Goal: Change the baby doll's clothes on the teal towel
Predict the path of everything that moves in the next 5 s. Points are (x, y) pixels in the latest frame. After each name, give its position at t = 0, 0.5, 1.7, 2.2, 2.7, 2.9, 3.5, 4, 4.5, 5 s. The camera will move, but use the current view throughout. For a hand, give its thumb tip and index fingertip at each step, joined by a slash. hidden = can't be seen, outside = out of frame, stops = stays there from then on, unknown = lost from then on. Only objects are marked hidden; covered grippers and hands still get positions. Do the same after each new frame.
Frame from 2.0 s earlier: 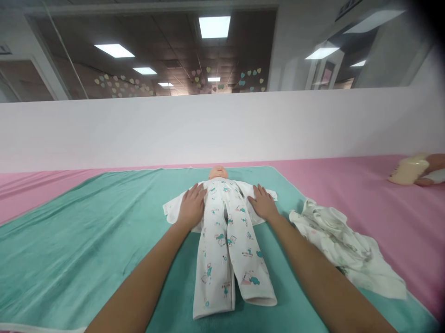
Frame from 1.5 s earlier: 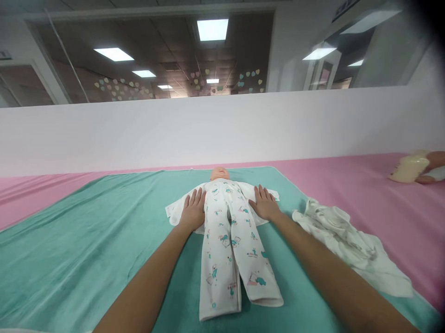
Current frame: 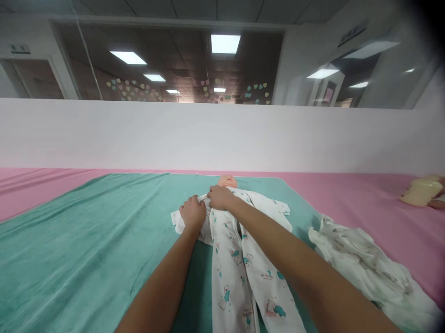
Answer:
white baby shirt: (252, 205) (253, 205) (212, 221) (213, 218) (212, 218) (212, 218) (205, 228) (206, 230) (207, 222) (269, 211)
left hand: (200, 202)/(199, 197) (200, 201)/(200, 201) (195, 204)/(194, 198) (190, 203)/(189, 197) unknown
right hand: (211, 203)/(210, 200) (211, 205)/(205, 203) (211, 200)/(210, 196) (214, 195)/(213, 190) (216, 191)/(213, 188) (213, 193)/(211, 189) (195, 214)/(201, 204) (200, 219)/(198, 206) (238, 201)/(235, 192) (254, 202)/(248, 195)

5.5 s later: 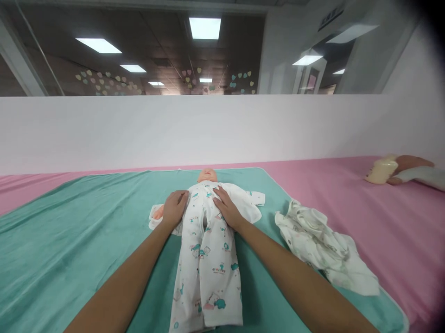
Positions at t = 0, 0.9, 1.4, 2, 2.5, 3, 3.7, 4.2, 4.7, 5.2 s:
baby doll with white body: (206, 192) (209, 193) (209, 193) (200, 193) (199, 192) (184, 193) (196, 196) (197, 195) (192, 196) (192, 196)
white baby pants with teal print: (205, 250) (205, 250) (205, 250) (205, 250) (205, 250) (205, 250) (205, 250) (205, 250) (205, 250) (195, 254)
white baby shirt: (241, 202) (240, 208) (240, 209) (239, 205) (237, 206) (225, 207) (234, 213) (232, 213) (231, 210) (231, 210)
left hand: (187, 194)/(190, 194) (228, 196)/(224, 195) (229, 200)/(227, 192) (228, 202)/(227, 194) (222, 195)/(224, 193) (208, 186)/(206, 183) (224, 194)/(225, 191) (204, 190)/(204, 188) (179, 199)/(180, 201) (183, 218)/(179, 209)
right hand: (214, 199)/(213, 189) (238, 193)/(242, 192) (240, 195)/(240, 200) (252, 186)/(249, 188) (250, 194)/(247, 190) (246, 192)/(248, 189) (250, 195)/(247, 190) (250, 191)/(246, 187) (212, 198)/(211, 192) (209, 206)/(211, 194)

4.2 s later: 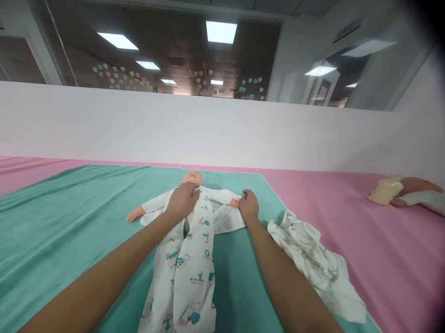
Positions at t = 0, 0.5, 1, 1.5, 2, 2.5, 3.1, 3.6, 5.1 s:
baby doll with white body: (189, 196) (180, 196) stops
white baby pants with teal print: (186, 258) (186, 258) (180, 255) (179, 263) (177, 267) (179, 269) (183, 261) (182, 262) (186, 260)
left hand: (198, 191)/(199, 189) (173, 198)/(174, 200) (174, 217)/(172, 208) (177, 211)/(164, 212) (174, 213)/(164, 213) (171, 232)/(160, 225) (175, 217)/(175, 218) (174, 232)/(179, 220) (177, 225)/(183, 228)
right hand: (245, 197)/(242, 192) (206, 200)/(206, 194) (201, 208)/(206, 196) (203, 206)/(210, 210) (204, 215)/(208, 217) (203, 240)/(202, 233) (208, 223)/(210, 228) (211, 222)/(211, 218) (210, 232)/(210, 231)

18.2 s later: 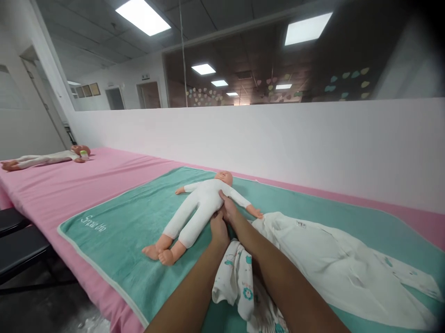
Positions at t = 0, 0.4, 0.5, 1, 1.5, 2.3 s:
white baby shirt: (330, 264) (330, 264) (330, 264) (320, 258) (320, 258) (316, 266)

